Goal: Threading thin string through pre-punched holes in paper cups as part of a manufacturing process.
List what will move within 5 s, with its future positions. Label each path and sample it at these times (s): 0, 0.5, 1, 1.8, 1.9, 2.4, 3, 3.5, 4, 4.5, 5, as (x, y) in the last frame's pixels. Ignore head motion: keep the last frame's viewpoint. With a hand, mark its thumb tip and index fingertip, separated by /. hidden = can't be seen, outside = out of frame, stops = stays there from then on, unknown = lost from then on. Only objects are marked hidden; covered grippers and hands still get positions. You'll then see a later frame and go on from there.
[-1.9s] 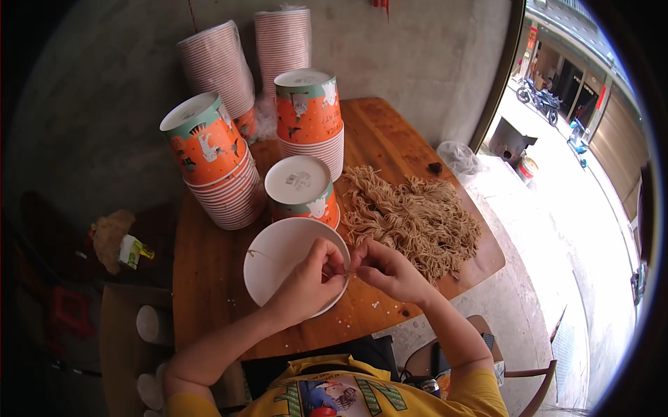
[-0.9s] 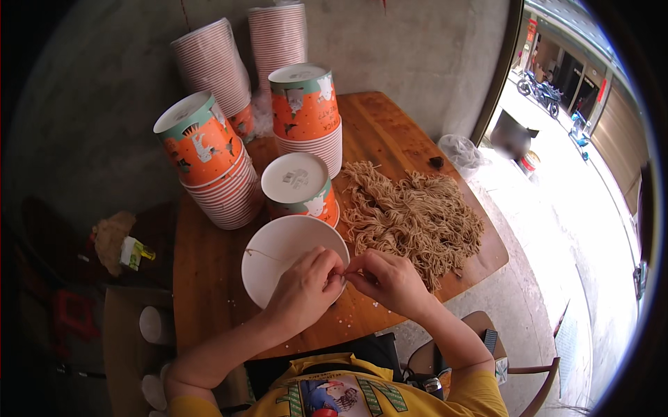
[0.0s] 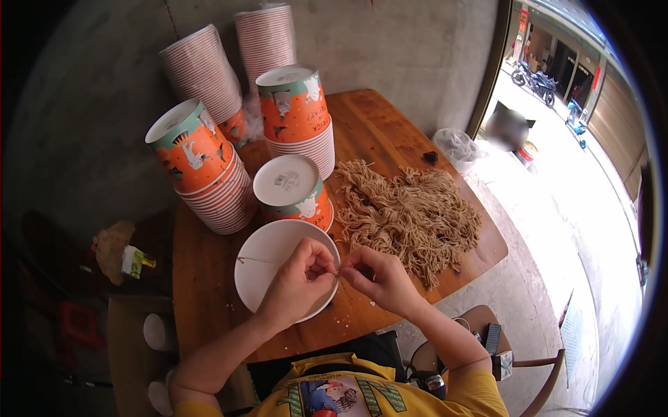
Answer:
orange and teal paper cup: (286, 269) (286, 270) (287, 269) (287, 269) (286, 269) (287, 270) (282, 272) (286, 273) (289, 269) (293, 269) (223, 265)
thin tan string: (271, 262) (271, 262) (272, 264) (273, 264) (273, 263) (274, 259) (271, 261) (273, 263) (316, 299) (311, 290) hidden
left hand: (332, 274)/(326, 261) (333, 273)/(325, 257) (336, 276)/(329, 261) (328, 277)/(330, 271) (328, 277)/(329, 272) (331, 278)/(323, 267) (332, 280)/(325, 270) (335, 290)/(324, 281) (313, 319)/(303, 308) (307, 313)/(303, 312) (182, 205)/(191, 202)
right hand: (345, 275)/(348, 269) (348, 278)/(348, 269) (348, 275)/(349, 266) (357, 277)/(355, 267) (359, 278)/(355, 268) (354, 286)/(344, 270) (348, 285)/(349, 279) (364, 284)/(361, 277) (321, 288)/(315, 282) (329, 282)/(318, 276) (298, 312)/(266, 237)

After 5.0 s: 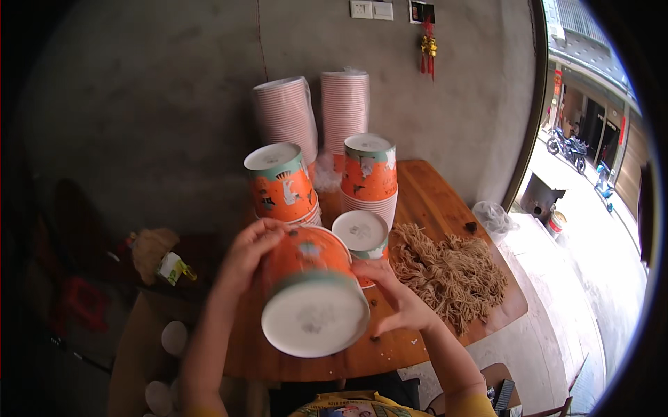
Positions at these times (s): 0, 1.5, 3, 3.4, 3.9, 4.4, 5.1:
orange and teal paper cup: (310, 287) (282, 179) stops
orange and teal paper cup: (362, 240) (352, 253) (333, 277) stops
left hand: (280, 230)/(287, 230) (314, 253)/(309, 235) (380, 326)/(382, 322) (383, 306)/(386, 293) (376, 323)/(376, 314) (356, 341)/(355, 341) (332, 359)/(336, 350)
right hand: (375, 329)/(357, 269) (386, 240)/(382, 223) (403, 284)/(401, 291) (417, 284)/(415, 288) (407, 296)/(404, 288) (405, 296)/(403, 289) (344, 356)/(341, 355)

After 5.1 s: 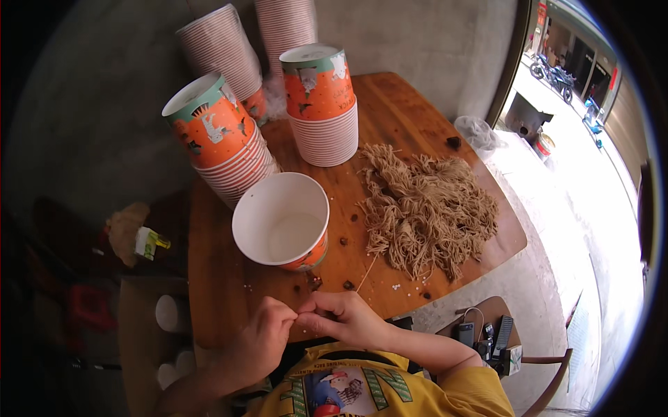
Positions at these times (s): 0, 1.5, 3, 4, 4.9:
thin tan string: (361, 281) (316, 257) hidden (339, 249) (342, 250)
left hand: (290, 325)/(291, 316) (266, 251)/(271, 237) (299, 253)/(307, 230) (321, 245)/(324, 243) (328, 247)/(332, 227)
right hand: (303, 320)/(302, 318) (320, 259)/(322, 257) (313, 248)/(315, 243) (338, 252)/(340, 250) (348, 257)/(352, 257)

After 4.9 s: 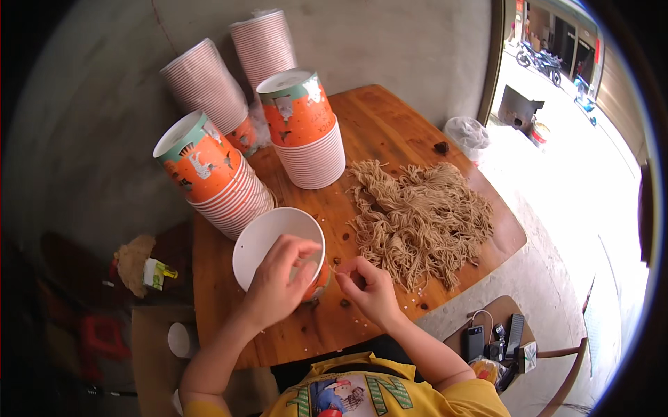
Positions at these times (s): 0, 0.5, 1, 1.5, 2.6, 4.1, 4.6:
thin tan string: (332, 270) (337, 298) (334, 316) (333, 309) (378, 291) stops
left hand: (316, 269)/(317, 250) (329, 301)/(336, 285) (329, 319)/(321, 314) (328, 314)/(320, 309) (292, 283)/(299, 255) (301, 287)/(309, 259) (319, 267)/(318, 268)
right hand: (338, 276)/(342, 276) (342, 294)/(340, 298) (339, 309)/(339, 310) (337, 307)/(337, 308) (311, 268)/(318, 265) (314, 266)/(319, 265) (328, 269)/(330, 270)

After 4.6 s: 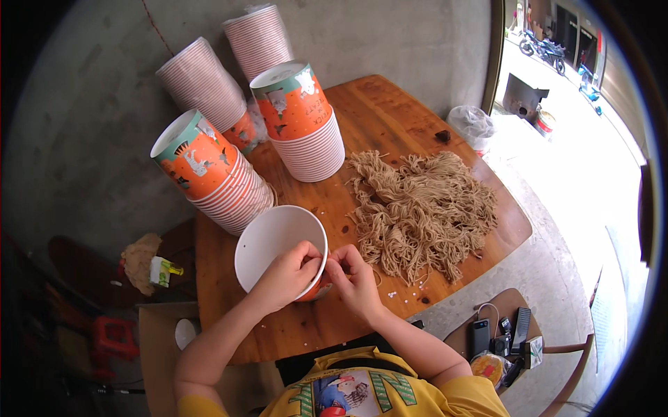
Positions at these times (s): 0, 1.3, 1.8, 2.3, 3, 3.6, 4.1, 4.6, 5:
orange and teal paper cup: (282, 252) (279, 260) (282, 257) (272, 265) stops
thin tan string: (376, 279) (325, 246) (327, 246) (317, 264) (326, 242) (327, 251) (335, 257) stops
left hand: (318, 260)/(317, 261) (325, 252)/(330, 243) (328, 252)/(331, 247) (324, 265)/(327, 263) (328, 263)/(332, 261) (320, 258)/(320, 254) (324, 261)/(315, 252) (322, 262)/(321, 252) (326, 268)/(328, 261)
right hand: (327, 263)/(329, 263) (328, 241)/(326, 240) (328, 239)/(321, 237) (285, 232)/(279, 233) (324, 281)/(334, 279) (340, 289)/(337, 261) (331, 269)/(334, 253) (333, 264)/(338, 259) (333, 265)/(336, 259)

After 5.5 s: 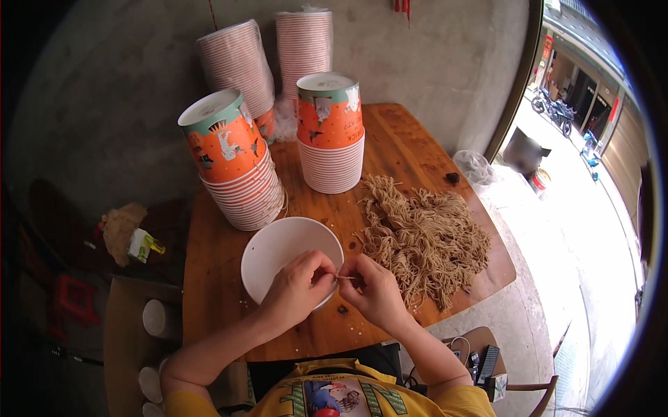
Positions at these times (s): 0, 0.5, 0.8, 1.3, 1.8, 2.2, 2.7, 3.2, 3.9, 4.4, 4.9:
orange and teal paper cup: (291, 265) (291, 265) (291, 266) (292, 265) (295, 266) (296, 265) (293, 265) (291, 265) (293, 265) (302, 268) (313, 259)
left hand: (331, 277)/(327, 271) (334, 275)/(330, 264) (336, 272)/(330, 259) (338, 274)/(328, 257) (340, 277)/(330, 261) (339, 284)/(334, 266) (328, 279)/(330, 277) (332, 274)/(330, 272) (328, 275)/(325, 270) (331, 282)/(322, 275) (310, 314)/(307, 304)
right hand: (341, 281)/(348, 275) (343, 276)/(346, 274) (350, 274)/(354, 267) (352, 283)/(347, 272) (354, 278)/(356, 275) (349, 279)/(354, 275) (348, 284)/(351, 279) (350, 287)/(352, 281) (344, 284)/(349, 277) (365, 294)/(366, 286) (341, 269)/(331, 261)

